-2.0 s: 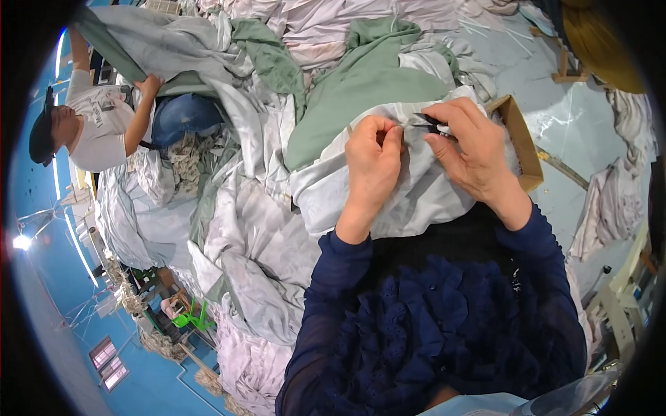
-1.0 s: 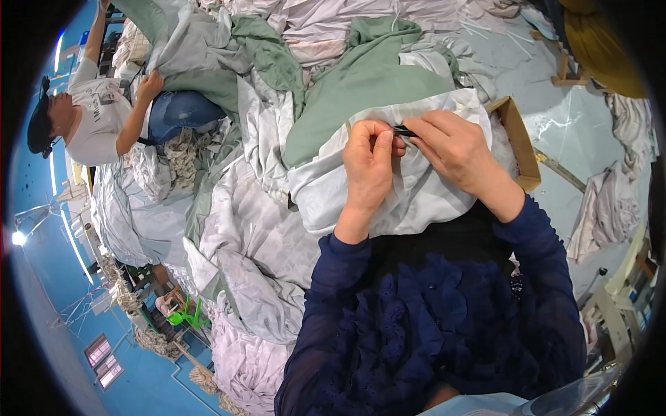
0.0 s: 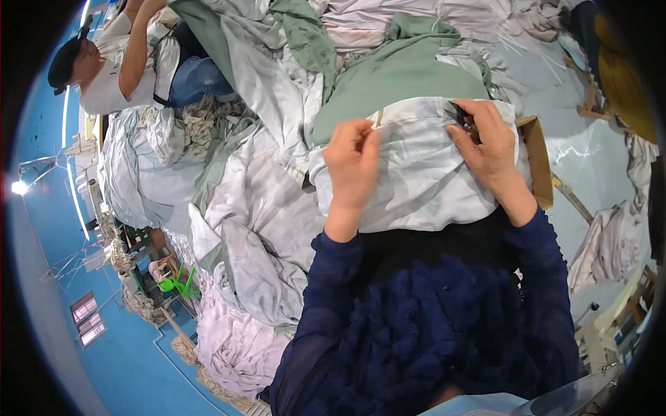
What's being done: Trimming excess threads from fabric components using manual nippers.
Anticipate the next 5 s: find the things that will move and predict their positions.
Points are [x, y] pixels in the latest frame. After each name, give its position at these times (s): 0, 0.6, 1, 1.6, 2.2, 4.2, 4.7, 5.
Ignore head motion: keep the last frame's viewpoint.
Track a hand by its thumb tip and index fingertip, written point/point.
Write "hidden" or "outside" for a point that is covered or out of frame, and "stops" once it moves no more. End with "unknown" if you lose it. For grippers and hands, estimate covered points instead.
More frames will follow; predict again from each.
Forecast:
black thread nippers: [465, 120] [466, 119] [466, 119] [394, 142] [389, 144] hidden [363, 143] [358, 132]
green and white fabric cover: [411, 109] [412, 110] [408, 109] [401, 113] [399, 116] [390, 115] [382, 107] [380, 112]
left hand: [378, 132]/[370, 127] [385, 123]/[385, 121] [376, 125]/[375, 125] [375, 141]/[374, 141] [376, 144]/[372, 145] [357, 138]/[347, 140] [323, 153]/[320, 154] [331, 159]/[324, 155]
right hand: [455, 126]/[459, 104] [456, 124]/[459, 104] [457, 123]/[460, 104] [410, 152]/[399, 133] [406, 149]/[395, 135] unknown

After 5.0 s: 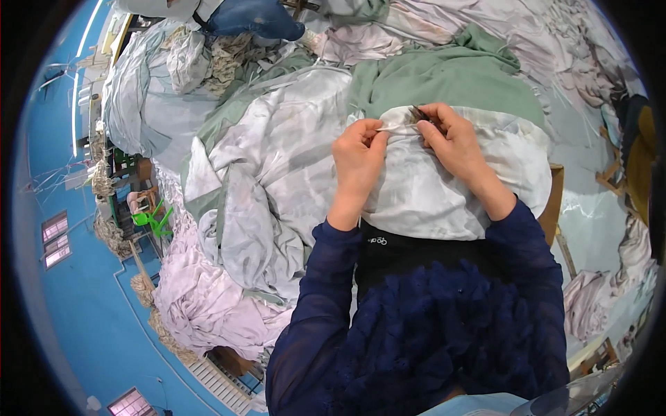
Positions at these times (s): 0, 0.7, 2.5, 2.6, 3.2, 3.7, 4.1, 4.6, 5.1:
black thread nippers: [424, 118] [422, 124] [415, 124] [415, 124] [411, 126] [421, 126] [430, 126] [474, 149] [568, 200]
left hand: [385, 134]/[379, 127] [397, 132]/[388, 132] [379, 119]/[383, 124] [381, 118]/[384, 123] [337, 161]/[333, 160] [391, 140]/[384, 128] [387, 144]/[382, 143] [390, 114]/[436, 117] [435, 145]/[461, 127]
right hand: [420, 124]/[418, 114] [418, 132]/[420, 115] [406, 130]/[411, 122] [407, 130]/[412, 121] [408, 132]/[415, 124] [410, 129]/[418, 123] [419, 127]/[425, 125] [447, 157]/[452, 125] [557, 181]/[555, 186]

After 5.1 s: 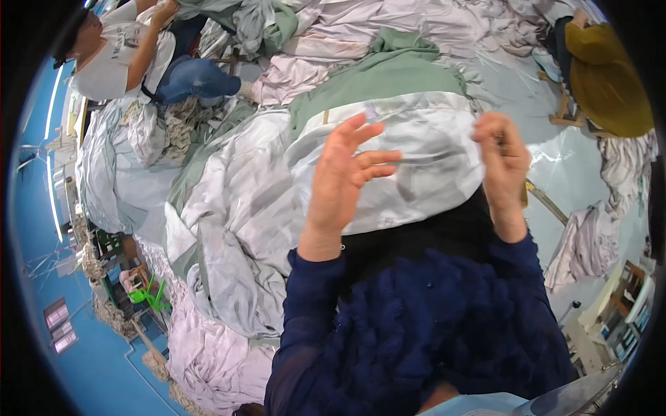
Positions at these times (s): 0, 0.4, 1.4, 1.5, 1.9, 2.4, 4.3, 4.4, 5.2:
black thread nippers: [499, 140] [558, 185] [405, 111] [404, 110] [493, 109] [535, 151] [450, 110] [451, 110] [429, 118]
left hand: [336, 140]/[365, 119] [326, 134]/[316, 119] [407, 122]/[402, 102] [408, 123]/[402, 102] [413, 121]/[402, 104] [417, 117]/[411, 112] [415, 121]/[409, 121] [416, 121]/[410, 121] [401, 115]/[396, 115]
right hand: [481, 129]/[480, 134] [553, 184]/[558, 176] [419, 117]/[422, 109] [419, 115]/[421, 108] [476, 106]/[479, 106] [531, 144]/[531, 147] [443, 113]/[449, 112] [444, 113]/[450, 112] [434, 127]/[433, 109]

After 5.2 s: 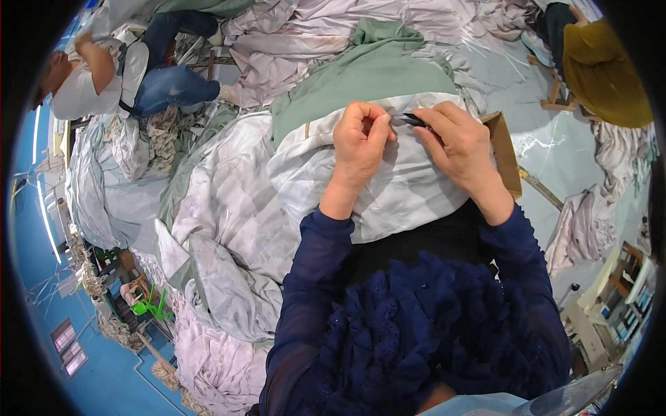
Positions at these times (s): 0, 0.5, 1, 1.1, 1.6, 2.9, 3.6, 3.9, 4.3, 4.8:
black thread nippers: [416, 121] [410, 118] [463, 115] [453, 117] [433, 114] [392, 123] [386, 123] [386, 125] [391, 121] [405, 115]
left hand: [385, 117]/[380, 118] [386, 117]/[381, 118] [307, 132]/[296, 125] [328, 128]/[320, 116] [391, 117]/[392, 113] [368, 130]/[364, 129] [371, 133]/[367, 132] [373, 137]/[369, 136] [370, 140]/[366, 140] [375, 122]/[368, 120]
right hand: [422, 129]/[420, 111] [417, 126]/[414, 112] [450, 119]/[453, 101] [440, 119]/[444, 101] [423, 119]/[427, 103] [399, 132]/[395, 115] [397, 129]/[393, 115] [396, 132]/[394, 119] [398, 129]/[396, 115] [404, 122]/[403, 104]

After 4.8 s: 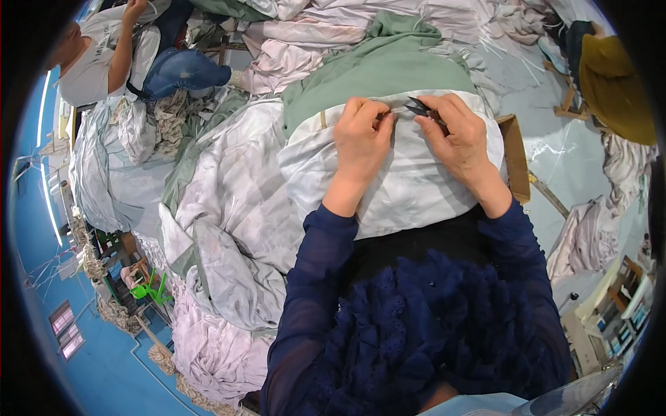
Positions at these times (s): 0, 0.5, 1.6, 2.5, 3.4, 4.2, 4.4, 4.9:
black thread nippers: [425, 111] [426, 111] [396, 126] [465, 105] [498, 106] [553, 168] [550, 171] [552, 175]
green and white fabric cover: [390, 106] [392, 106] [388, 108] [386, 112] [415, 105] [416, 150] [416, 151] [411, 152]
left hand: [392, 116]/[387, 114] [391, 113]/[390, 111] [378, 128]/[373, 129] [307, 128]/[305, 129] [336, 129]/[324, 134] [309, 226]/[316, 219] [309, 227]/[312, 226] [319, 232]/[321, 224]
right hand: [423, 118]/[424, 100] [422, 118]/[423, 101] [408, 136]/[402, 119] [450, 106]/[453, 88] [488, 110]/[485, 107] [549, 162]/[550, 155] [547, 166]/[547, 158] [549, 168]/[550, 160]

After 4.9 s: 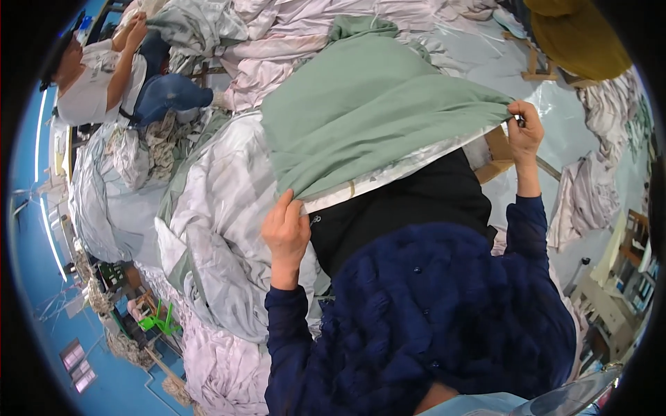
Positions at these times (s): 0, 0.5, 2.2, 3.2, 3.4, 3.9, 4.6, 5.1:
black thread nippers: [519, 120] [532, 118] [536, 26] [398, 57] [398, 56] [320, 111] [314, 107] [312, 117]
green and white fabric cover: [369, 120] [352, 129] [353, 98] [319, 107] [317, 109] [307, 110] [305, 112] [306, 105]
left hand: [297, 212]/[298, 201] [297, 217]/[296, 208] [260, 127]/[256, 124] [275, 122]/[279, 128] [280, 139]/[281, 143] [279, 137]/[281, 143] [287, 141]/[284, 141] [293, 129]/[290, 127]
right hand: [515, 114]/[513, 105] [523, 110]/[523, 102] [532, 23]/[528, 17] [387, 58]/[388, 53] [386, 57]/[388, 52] [311, 118]/[307, 105] [304, 119]/[312, 121] [304, 125]/[307, 120]

